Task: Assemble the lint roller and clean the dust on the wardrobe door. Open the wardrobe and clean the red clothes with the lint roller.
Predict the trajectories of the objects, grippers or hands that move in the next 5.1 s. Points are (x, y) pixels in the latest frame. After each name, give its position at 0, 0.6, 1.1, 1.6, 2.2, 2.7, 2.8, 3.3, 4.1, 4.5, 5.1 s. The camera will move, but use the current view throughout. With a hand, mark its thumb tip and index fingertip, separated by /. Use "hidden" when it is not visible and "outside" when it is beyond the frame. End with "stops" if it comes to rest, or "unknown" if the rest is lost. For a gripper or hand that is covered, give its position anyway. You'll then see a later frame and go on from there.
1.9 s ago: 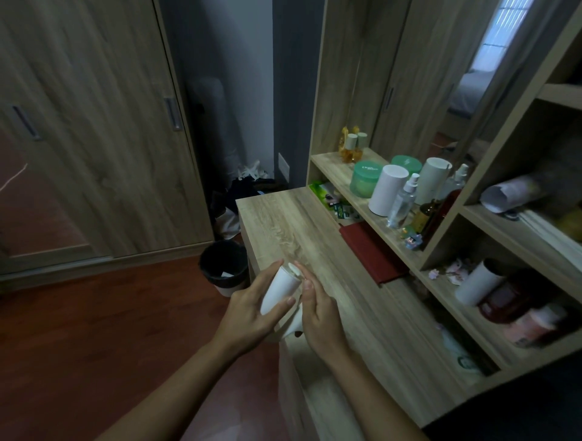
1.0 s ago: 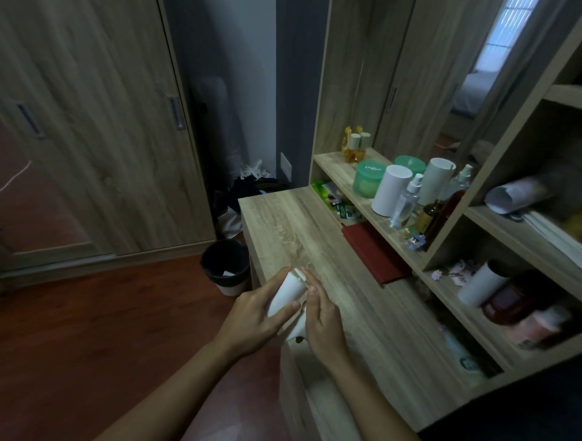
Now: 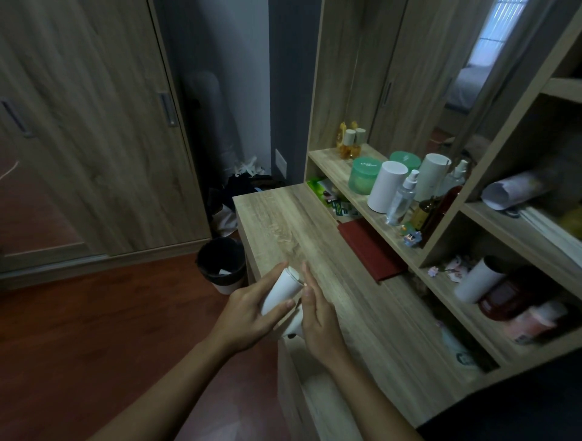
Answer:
white lint roller: (285, 297) (301, 294) (262, 261) (162, 182) (173, 123) (194, 86) (196, 87) (180, 86) (90, 87) (73, 86) (89, 84)
wooden sliding wardrobe door: (97, 124) (97, 124) (97, 124) (97, 124) (97, 124) (81, 23) (84, 23) (73, 28) outside outside outside
left hand: (295, 301)/(285, 257) (264, 249)/(254, 233) (240, 256)/(241, 251) (117, 169)/(121, 169) (144, 117)/(144, 115) (168, 108)/(171, 108) (170, 107)/(173, 108) (155, 116)/(159, 116) (37, 118)/(32, 122) (4, 119)/outside (27, 41)/(17, 44)
right hand: (303, 284)/(301, 260) (318, 306)/(308, 339) unknown

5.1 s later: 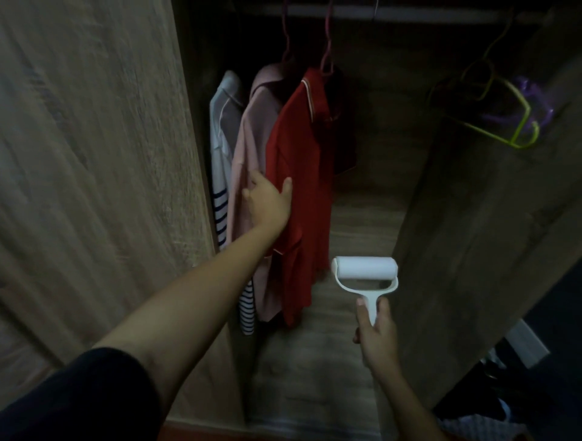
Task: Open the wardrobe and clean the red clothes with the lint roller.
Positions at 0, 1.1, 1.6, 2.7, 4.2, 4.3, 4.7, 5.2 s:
white lint roller: (366, 273) (280, 198) (267, 279) (274, 259) hidden (277, 229) (273, 227) (306, 156)
red polo shirt with white trim: (302, 191) (276, 175) (268, 170) (269, 164) hidden (275, 156) stops
left hand: (287, 183)/(267, 182) (203, 134)/(195, 148) (197, 132)/(191, 151) (196, 132)/(190, 150) unknown
right hand: (360, 299)/(361, 306) (289, 222)/(289, 224) (276, 280)/(280, 278) (293, 256)/(289, 258) unknown

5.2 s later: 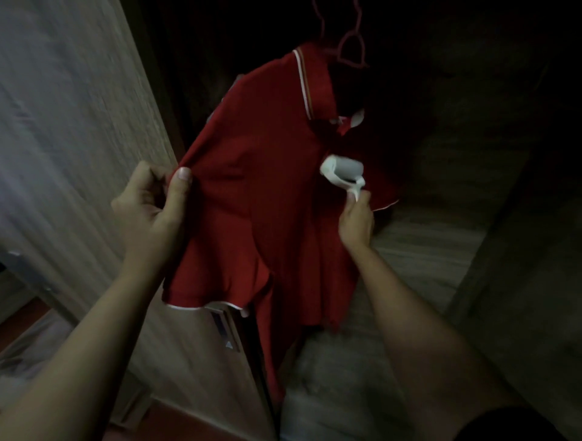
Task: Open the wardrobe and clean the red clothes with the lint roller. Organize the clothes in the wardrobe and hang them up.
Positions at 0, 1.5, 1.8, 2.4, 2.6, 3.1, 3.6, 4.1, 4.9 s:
white lint roller: (344, 173) outside hidden hidden hidden hidden hidden hidden hidden
red polo shirt with white trim: (277, 200) (356, 154) stops
left hand: (179, 166)/(175, 192) outside unknown
right hand: (350, 196)/(354, 198) outside unknown

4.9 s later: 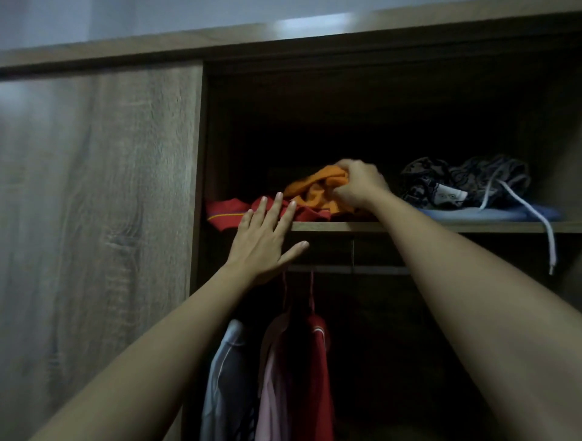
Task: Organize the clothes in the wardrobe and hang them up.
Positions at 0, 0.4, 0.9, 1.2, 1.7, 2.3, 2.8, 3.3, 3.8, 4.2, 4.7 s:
orange T-shirt: (320, 191) (360, 188) (358, 219) (369, 160) (465, 257) outside outside outside outside outside outside
left hand: (305, 243)/(291, 198) (304, 240)/(294, 198) (303, 242)/(294, 199) (305, 245)/(293, 197) (395, 224)/(388, 188) (461, 328)/(470, 360) (479, 355)/(488, 394) (435, 339)/(436, 365) (323, 366)/(324, 361) outside outside
right hand: (329, 189)/(330, 165) (362, 171)/(361, 152) (352, 222)/(342, 201) (380, 144)/(376, 121) (423, 224)/(427, 190) (545, 361)/(530, 363) outside outside outside outside outside

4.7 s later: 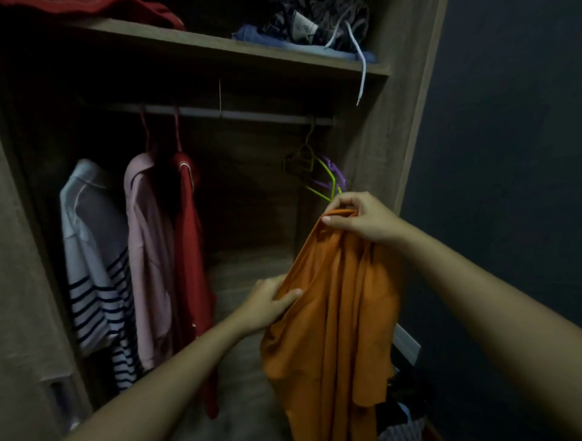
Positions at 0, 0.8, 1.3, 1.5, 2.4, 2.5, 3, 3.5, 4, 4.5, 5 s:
orange T-shirt: (335, 327) (351, 296) (360, 284) (346, 289) (318, 286) (315, 287) (298, 317) (340, 308) (318, 335) (265, 366) (236, 370)
lime green hanger: (323, 177) (326, 175) (316, 154) (308, 158) (245, 236) (252, 247) (264, 232) (277, 220) (292, 255) (278, 279) (265, 230)
left hand: (300, 286)/(304, 281) (323, 166)/(328, 172) (323, 153)/(319, 164) (316, 161)/(311, 170) (184, 259)/(188, 255) (193, 262)/(196, 258) (213, 259)/(215, 245) (285, 323)/(269, 323) (234, 296)/(230, 280) (225, 286)/(222, 276) (250, 250)/(243, 248)
right hand: (330, 223)/(327, 215) (356, 216)/(335, 207) (367, 208)/(349, 199) (359, 214)/(340, 203) (324, 223)/(321, 201) (316, 224)/(308, 200) (284, 205)/(295, 207) (302, 185)/(316, 189) (321, 227)/(325, 236) (323, 268)/(325, 260) (269, 219)/(261, 225)

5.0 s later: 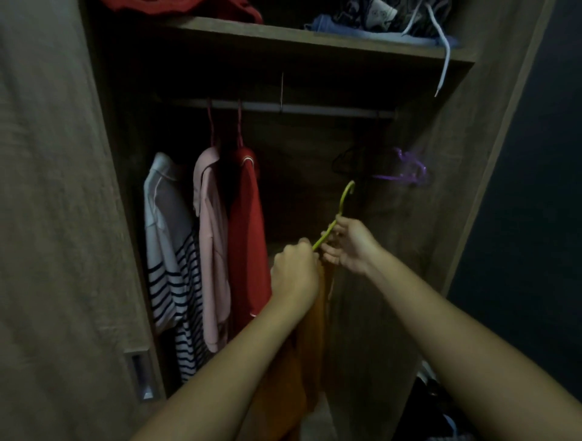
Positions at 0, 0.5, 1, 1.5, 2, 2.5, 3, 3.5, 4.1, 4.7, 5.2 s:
red polo shirt with white trim: (249, 250) (257, 240) (265, 230) (262, 220) stops
orange T-shirt: (296, 364) (327, 278) (311, 233) (311, 195) stops
lime green hanger: (331, 227) (322, 151) (304, 126) (302, 145) stops
red polo shirt with yellow trim: (186, 8) (186, 8) (186, 8) (186, 8) outside outside (378, 288) (455, 402) (530, 354) (461, 277) (445, 286)
purple hanger: (405, 167) (405, 167) (405, 167) (405, 167) (405, 167) (405, 167) (405, 167) (405, 167) (405, 167) (397, 174) (393, 171)
left hand: (316, 248)/(307, 245) (273, 167)/(242, 147) (273, 176)/(260, 160) (233, 17)/outside outside outside (326, 67)/(336, 55) (313, 296)/(362, 271) (402, 193)/(395, 180) (403, 161)/(397, 166) (386, 168)/(395, 159)
right hand: (332, 216)/(324, 222) (316, 162)/(313, 153) (298, 132)/(292, 137) (297, 42)/(300, 57) outside outside (461, 122)/(454, 103) (553, 278)/(499, 257) (522, 246)/(473, 212) (499, 209)/(460, 182) (465, 225)/(432, 202)

